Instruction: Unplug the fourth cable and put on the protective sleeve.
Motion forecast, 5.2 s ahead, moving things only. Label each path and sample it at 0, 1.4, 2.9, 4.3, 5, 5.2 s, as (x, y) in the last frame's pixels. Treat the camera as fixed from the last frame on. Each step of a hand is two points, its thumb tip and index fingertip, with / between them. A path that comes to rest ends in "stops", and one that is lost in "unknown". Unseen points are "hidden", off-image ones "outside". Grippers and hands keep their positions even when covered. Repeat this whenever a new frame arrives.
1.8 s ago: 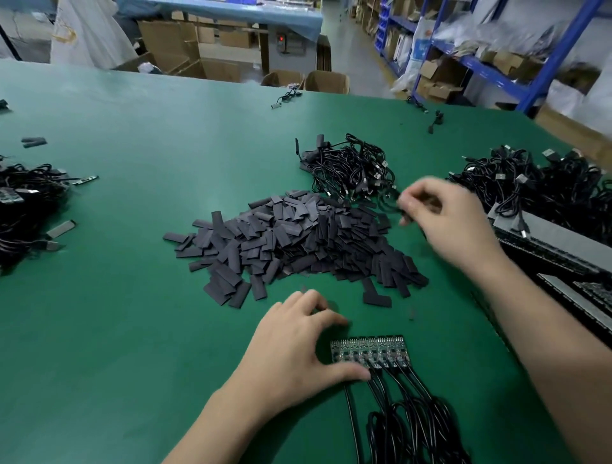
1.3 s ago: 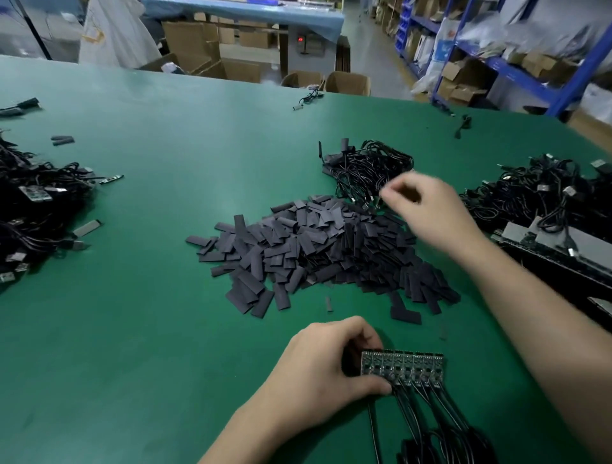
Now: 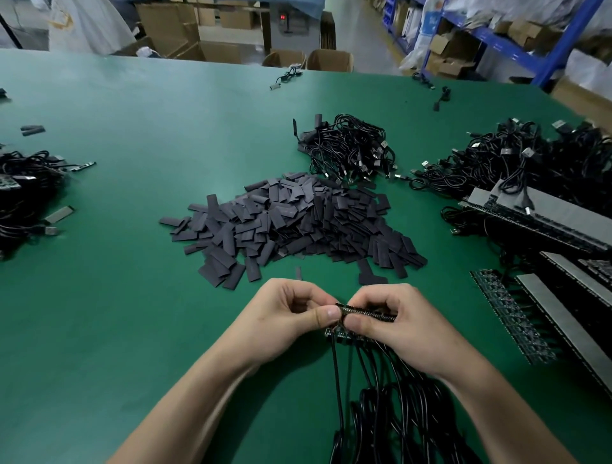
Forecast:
circuit board strip with black cables: (363, 320) (372, 331) stops
black cable with small circuit board: (337, 373) (488, 328) (399, 310) (383, 312) (383, 316) (383, 318)
flat black sleeve: hidden (247, 270) (355, 309) (335, 300) (333, 308) (334, 310)
left hand: (341, 314)/(341, 316) (266, 268)/(242, 246) (353, 312)/(361, 300) (339, 307)/(341, 291) (342, 313)/(342, 296) (344, 316)/(344, 300)
right hand: (343, 317)/(343, 322) (482, 218)/(453, 246) (359, 306)/(357, 301) (371, 303)/(373, 330) (360, 308)/(369, 338) (363, 310)/(367, 336)

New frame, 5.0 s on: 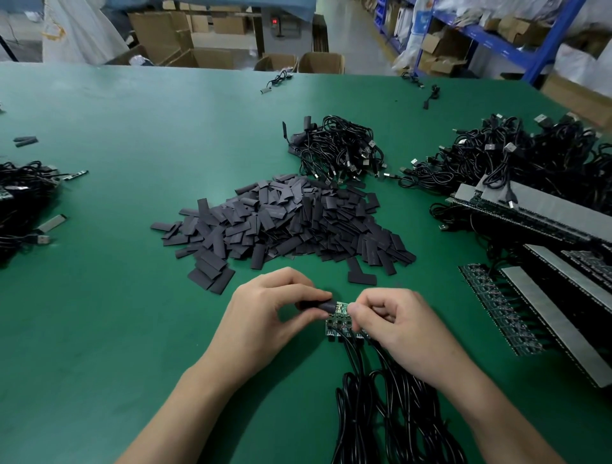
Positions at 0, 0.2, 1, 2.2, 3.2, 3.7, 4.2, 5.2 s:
black cable with small circuit board: (368, 313) (368, 314) (369, 315) (367, 308) (358, 308) (355, 309) (364, 301) (361, 304)
flat black sleeve: (319, 306) (321, 308) (328, 309) (336, 291) (332, 283) (329, 285) (336, 278) (326, 277)
left hand: (328, 311)/(329, 294) (330, 314)/(330, 298) (334, 313)/(336, 296) (318, 292)/(319, 271) (316, 282)/(318, 267) (315, 281)/(317, 271) (316, 282)/(323, 260) (312, 273)/(311, 267)
right hand: (347, 305)/(355, 334) (348, 307)/(353, 333) (353, 314)/(352, 331) (356, 302)/(350, 326) (346, 305)/(341, 324) (344, 303)/(334, 319) (352, 295)/(345, 310) (352, 318)/(352, 313)

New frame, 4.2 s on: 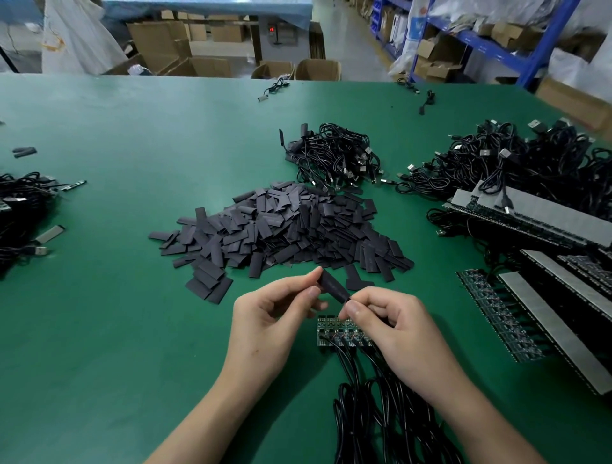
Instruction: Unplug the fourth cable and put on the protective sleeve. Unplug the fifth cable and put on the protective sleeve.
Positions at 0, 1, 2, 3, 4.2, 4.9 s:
circuit board strip with black cables: (347, 333) (347, 333) (331, 327) (351, 321) (354, 335) (354, 335)
black cable with small circuit board: hidden (338, 366) (328, 367) (343, 364) (345, 331) (413, 359)
left hand: (313, 291)/(320, 269) (309, 282)/(308, 276) (331, 336)/(332, 308) (331, 312)/(332, 318) (314, 294)/(317, 289) (217, 270)/(200, 249)
right hand: (350, 304)/(343, 319) (350, 327)/(351, 321) (341, 83)/(354, 86) (334, 315)/(335, 315) (332, 316)/(326, 326) (360, 303)/(361, 325)

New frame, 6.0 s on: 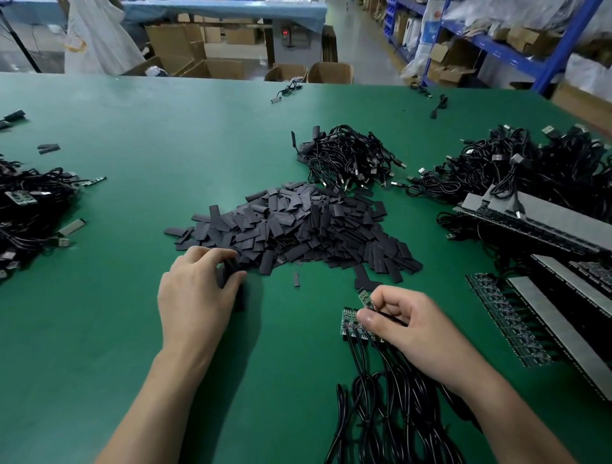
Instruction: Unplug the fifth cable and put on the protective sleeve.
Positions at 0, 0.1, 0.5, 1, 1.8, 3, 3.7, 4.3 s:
black cable with small circuit board: (397, 320) (396, 320) (398, 316) (401, 318) (388, 326) (381, 333) (381, 336) (382, 325)
flat black sleeve: (226, 270) (227, 268) (317, 287) (350, 309) (334, 306) (340, 325) (343, 326) (339, 317)
left hand: (242, 272)/(233, 257) (238, 268)/(236, 260) (310, 286)/(306, 273) (345, 314)/(341, 293) (339, 313)/(343, 294) (347, 328)/(350, 312) (350, 327)/(349, 311) (347, 319)/(346, 306)
right hand: (360, 312)/(377, 324) (360, 311)/(378, 323) (361, 301)/(368, 323) (361, 311)/(359, 325) (367, 306)/(364, 339) (362, 330)/(378, 357) (363, 318)/(360, 306) (362, 315)/(359, 304)

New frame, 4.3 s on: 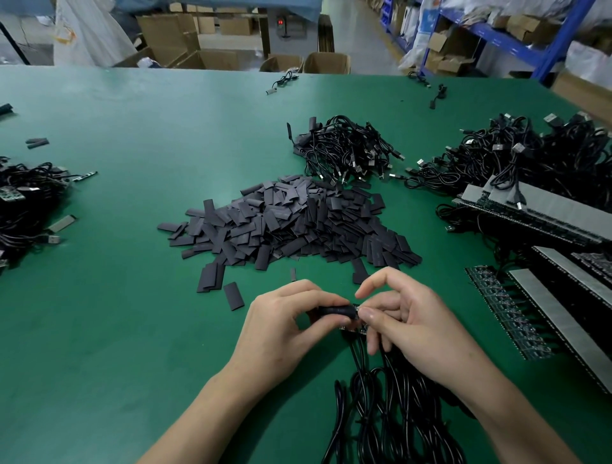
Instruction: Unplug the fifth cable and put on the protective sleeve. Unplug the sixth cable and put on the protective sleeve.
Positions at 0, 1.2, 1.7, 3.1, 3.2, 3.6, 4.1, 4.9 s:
circuit board strip with black cables: (358, 328) (358, 328) (358, 328) (350, 304) (355, 306) (361, 313) stops
black cable with small circuit board: (381, 320) (375, 306) (364, 308) hidden hidden hidden hidden hidden
black cable with small circuit board: hidden (355, 358) (355, 358) (340, 347) (339, 347) (340, 352) (339, 357) (336, 358)
flat black sleeve: (337, 312) (341, 285) (331, 283) hidden hidden hidden hidden hidden
left hand: (345, 315)/(344, 301) (323, 288)/(326, 275) (318, 281)/(319, 270) (336, 305)/(335, 295) (338, 306)/(337, 293) (335, 308)/(336, 309) (331, 308)/(336, 309) (333, 306)/(341, 306)
right hand: (360, 310)/(357, 299) (362, 295)/(356, 308) (349, 313)/(339, 310) (340, 299)/(339, 294) (338, 304)/(341, 302) (340, 309)/(339, 307) (336, 313)/(339, 315) (338, 312)/(335, 308)

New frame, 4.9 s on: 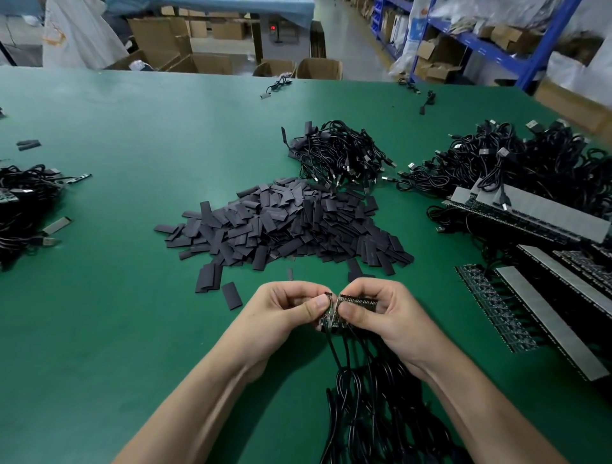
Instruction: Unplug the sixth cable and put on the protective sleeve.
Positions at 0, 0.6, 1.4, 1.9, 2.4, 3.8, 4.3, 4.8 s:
circuit board strip with black cables: (358, 308) (360, 321) (341, 329) stops
black cable with small circuit board: (334, 352) (338, 334) (350, 320) (474, 285) (406, 339) (382, 317) stops
flat black sleeve: (231, 296) (231, 296) (233, 295) (300, 265) (334, 292) (332, 304) (332, 310) (332, 309)
left hand: (330, 303)/(338, 303) (324, 297)/(331, 290) (242, 309)/(240, 278) (310, 277)/(312, 255) (345, 298)/(343, 290) (341, 308)/(340, 295) (345, 316)/(342, 302) (340, 316)/(340, 300)
right hand: (335, 309)/(332, 305) (323, 313)/(325, 318) (336, 305)/(332, 318) (467, 178)/(435, 221) (341, 286)/(341, 303) (349, 309)/(382, 330) (356, 313)/(380, 333) (356, 307)/(371, 337)

